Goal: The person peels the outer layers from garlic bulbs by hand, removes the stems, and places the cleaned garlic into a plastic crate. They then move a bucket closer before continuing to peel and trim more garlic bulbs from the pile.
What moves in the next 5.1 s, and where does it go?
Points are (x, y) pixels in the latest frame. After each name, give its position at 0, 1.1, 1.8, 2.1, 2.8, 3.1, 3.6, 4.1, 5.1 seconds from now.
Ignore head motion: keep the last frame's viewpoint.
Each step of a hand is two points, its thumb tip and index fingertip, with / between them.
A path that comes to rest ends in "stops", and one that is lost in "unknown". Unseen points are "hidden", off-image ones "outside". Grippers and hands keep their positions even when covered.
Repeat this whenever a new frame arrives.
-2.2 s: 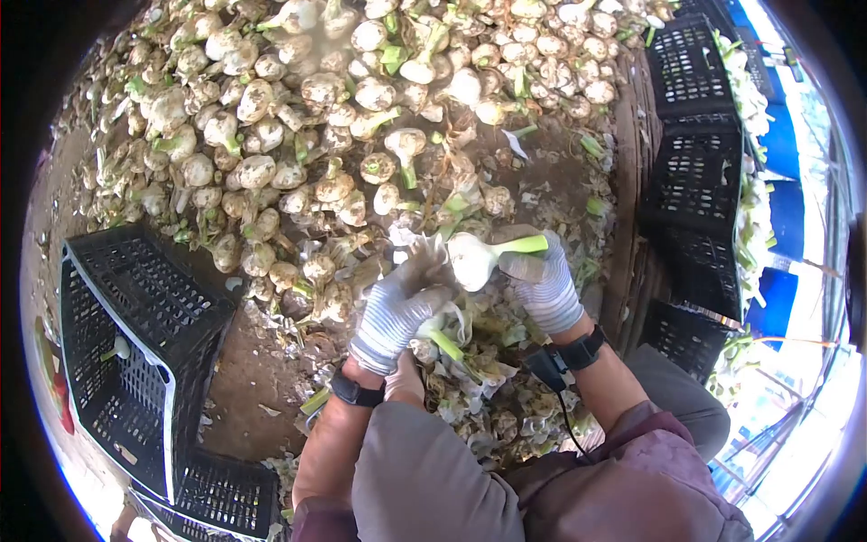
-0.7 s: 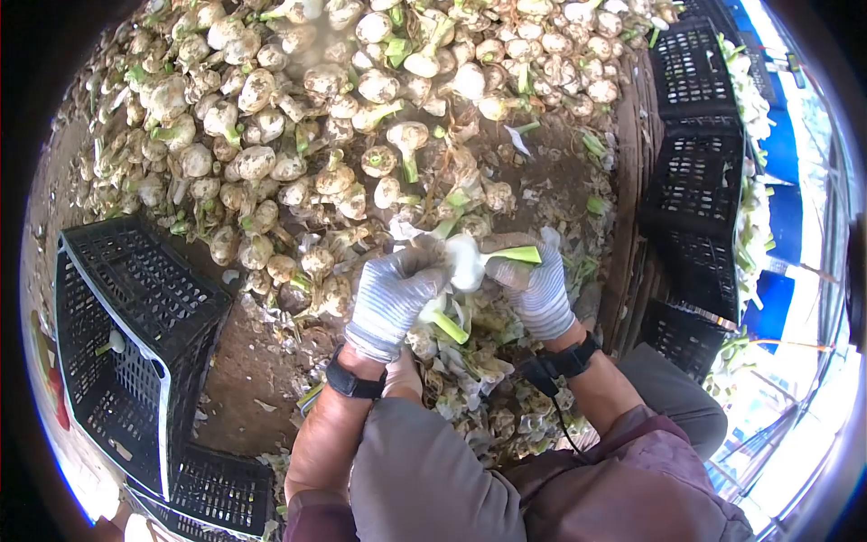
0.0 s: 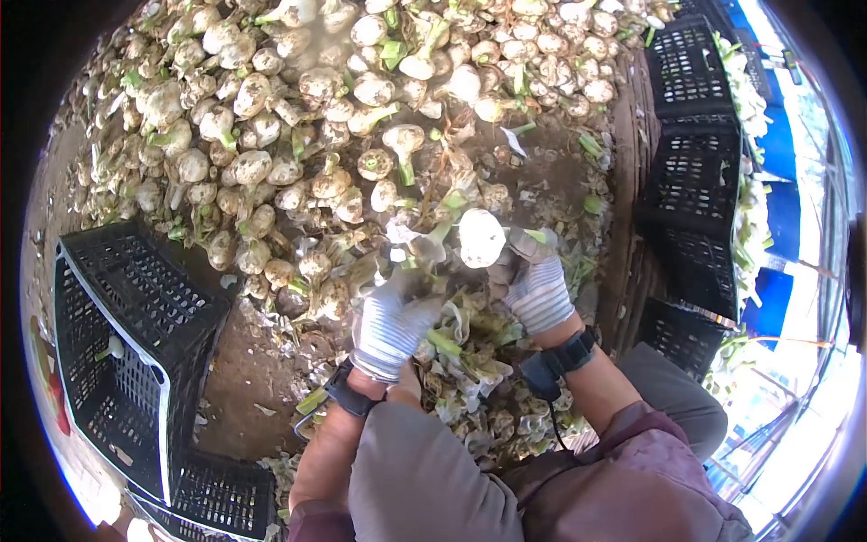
white garlic bulb with green stem: (480, 238) (444, 281) hidden hidden hidden hidden hidden hidden hidden
garlic bulb with pale stem: hidden hidden hidden hidden (369, 248) (381, 256) (369, 254) (361, 270) (347, 258)
left hand: (435, 298)/(432, 285) (406, 268)/(405, 248) (472, 387)/(484, 367) (447, 330)/(452, 308) (390, 263)/(370, 231) (402, 275)/(371, 238) (360, 261)/(367, 235) (360, 279)/(354, 257) (331, 281)/(312, 272)
right hand: (517, 230)/(505, 244) (469, 305)/(461, 273) (766, 209)/(769, 188) (460, 196)/(451, 170) (408, 220)/(407, 171) (389, 232)/(393, 196) (400, 256)/(391, 201) (390, 274)/(378, 245) (381, 238)/(376, 229)

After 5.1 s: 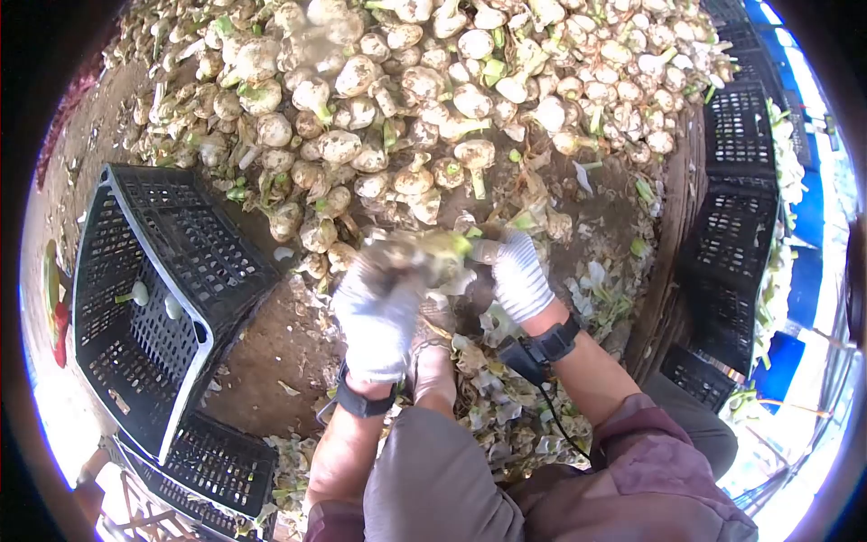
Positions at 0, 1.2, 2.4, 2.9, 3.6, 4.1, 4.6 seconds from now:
garlic bulb with pale stem: (439, 255) (413, 242) (405, 253) (410, 263) (429, 250) (413, 254) (415, 250)
left hand: (426, 274)/(414, 261) (430, 266)/(405, 213) (422, 272)/(393, 231) (394, 255)/(415, 250) (457, 328)/(470, 318) (410, 265)/(410, 246) (389, 276)/(399, 268)
right hand: (470, 243)/(462, 234) (458, 220)/(445, 206) (437, 255)/(428, 240) (460, 230)/(447, 210) (456, 227)/(449, 231) (439, 258)/(436, 238) (434, 262)/(431, 236)

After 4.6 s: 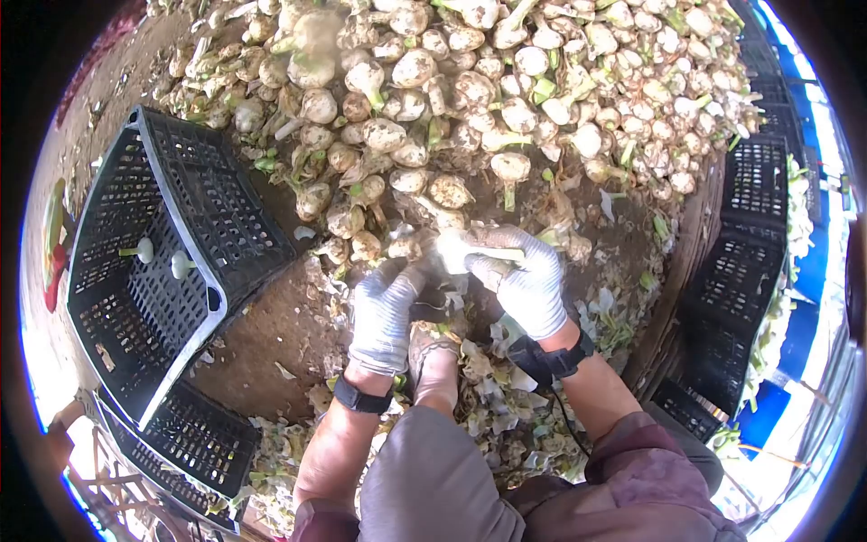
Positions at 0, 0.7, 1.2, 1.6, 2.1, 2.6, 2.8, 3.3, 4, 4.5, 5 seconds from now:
garlic bulb with pale stem: (452, 251) (470, 225) hidden hidden hidden hidden hidden hidden hidden hidden hidden
garlic bulb with slender green stem: hidden hidden (415, 283) (446, 284) (488, 286) (485, 288) (481, 288) (468, 277) (489, 277) (528, 282) (526, 297)
left hand: (422, 272)/(431, 265) (407, 292)/(407, 283) (457, 315)/(462, 294) (467, 301)/(464, 269) (507, 310)/(483, 249) (486, 316)/(491, 262) (495, 303)/(481, 259) (490, 289)/(470, 261) (500, 287)/(484, 257) (474, 276)/(477, 264) (485, 276)/(492, 273)
right hand: (471, 265)/(472, 239) (487, 243)/(476, 229) (571, 258)/(563, 230) (552, 281)/(552, 257) (516, 269)/(518, 252) (505, 278)/(506, 249) (514, 285)/(509, 249) (504, 285)/(493, 276) (518, 266)/(502, 261) (525, 288)/(525, 263) (533, 299)/(530, 284)

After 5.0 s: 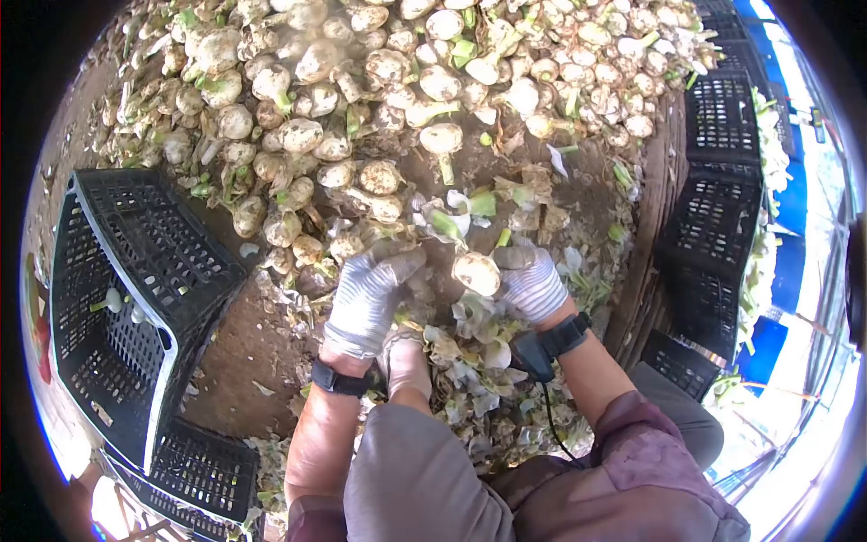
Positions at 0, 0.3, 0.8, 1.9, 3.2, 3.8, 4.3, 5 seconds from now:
garlic bulb with slender green stem: (475, 274) (469, 296) (496, 222) (420, 314) (405, 317) (398, 337) (403, 317) (413, 315)
garlic bulb with thick stem: hidden hidden hidden (428, 264) (420, 277) (417, 291) (403, 262) (455, 255)
left hand: (413, 263)/(424, 258) (444, 285)/(442, 273) (423, 327)/(412, 315) (439, 278)/(424, 247) (408, 276)/(414, 260) (406, 300)/(420, 279) (403, 275)/(415, 255) (453, 315)/(454, 308)
right hand: (483, 275)/(477, 259) (481, 267)/(465, 261) (522, 216)/(505, 217) (454, 260)/(452, 229) (444, 265)/(439, 256) (449, 298)/(442, 278) (494, 226)/(485, 215) (477, 255)/(470, 240)

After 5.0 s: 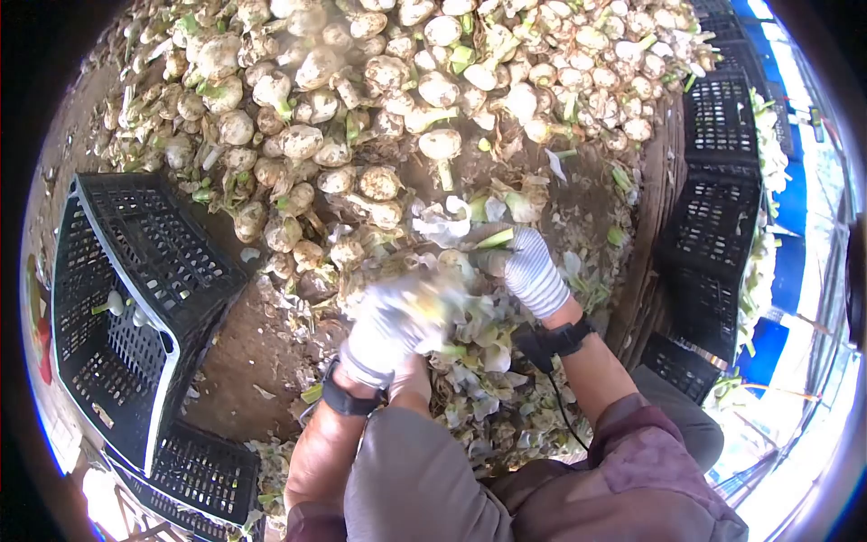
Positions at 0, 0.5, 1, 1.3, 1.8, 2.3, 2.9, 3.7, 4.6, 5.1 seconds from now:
garlic bulb with slender green stem: (413, 320) (419, 319) (420, 310) (426, 308) (422, 313) (414, 301) (408, 299) (422, 307) (441, 337) (433, 345)
garlic bulb with thick stem: (454, 260) (463, 257) (458, 263) (456, 265) (451, 273) (429, 258) (447, 246) (458, 240) (468, 262) (462, 288)
left hand: (452, 320)/(452, 312) (439, 283)/(425, 251) (425, 273)/(428, 260) (446, 268)/(438, 264) (414, 254)/(443, 252) (423, 267)/(417, 236) (416, 261)/(422, 252) (432, 266)/(429, 260) (461, 297)/(448, 257) (436, 305)/(443, 285)
right hand: (475, 260)/(468, 245) (479, 273)/(485, 254) (475, 286)/(472, 268) (472, 287)/(465, 277) (473, 275)/(482, 248) (458, 277)/(456, 259) (460, 267)/(460, 245) (472, 263)/(475, 241) (514, 252)/(503, 256) (493, 280)/(489, 272)

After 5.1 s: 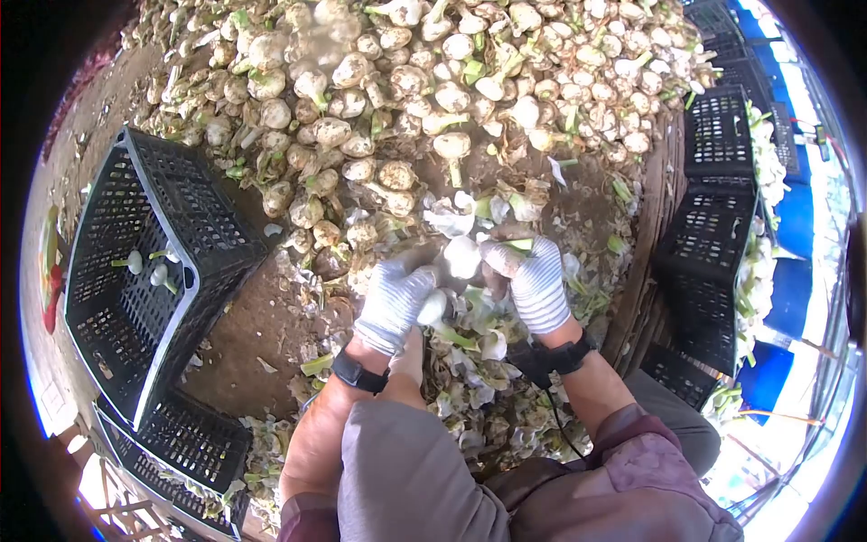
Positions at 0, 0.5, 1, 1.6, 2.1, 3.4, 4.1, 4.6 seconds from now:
garlic bulb with slender green stem: (431, 308) (428, 307) hidden hidden hidden (431, 331) (415, 311) (411, 314)
garlic bulb with thick stem: (461, 256) (466, 253) (456, 252) (459, 259) (457, 264) (447, 289) (436, 270) (441, 246)
left hand: (436, 268)/(444, 255) (440, 275)/(444, 271) (452, 269)/(450, 270) (459, 293)/(425, 234) (463, 291)/(430, 238) (440, 288)/(451, 272) (417, 278)/(424, 269) (438, 279)/(409, 237)
right hand: (488, 248)/(485, 244) (494, 241)/(490, 249) (487, 240)/(480, 251) (490, 238)/(485, 253) (483, 243)/(474, 238) (480, 263)/(471, 252) (470, 268)/(466, 252) (470, 259)/(468, 245)

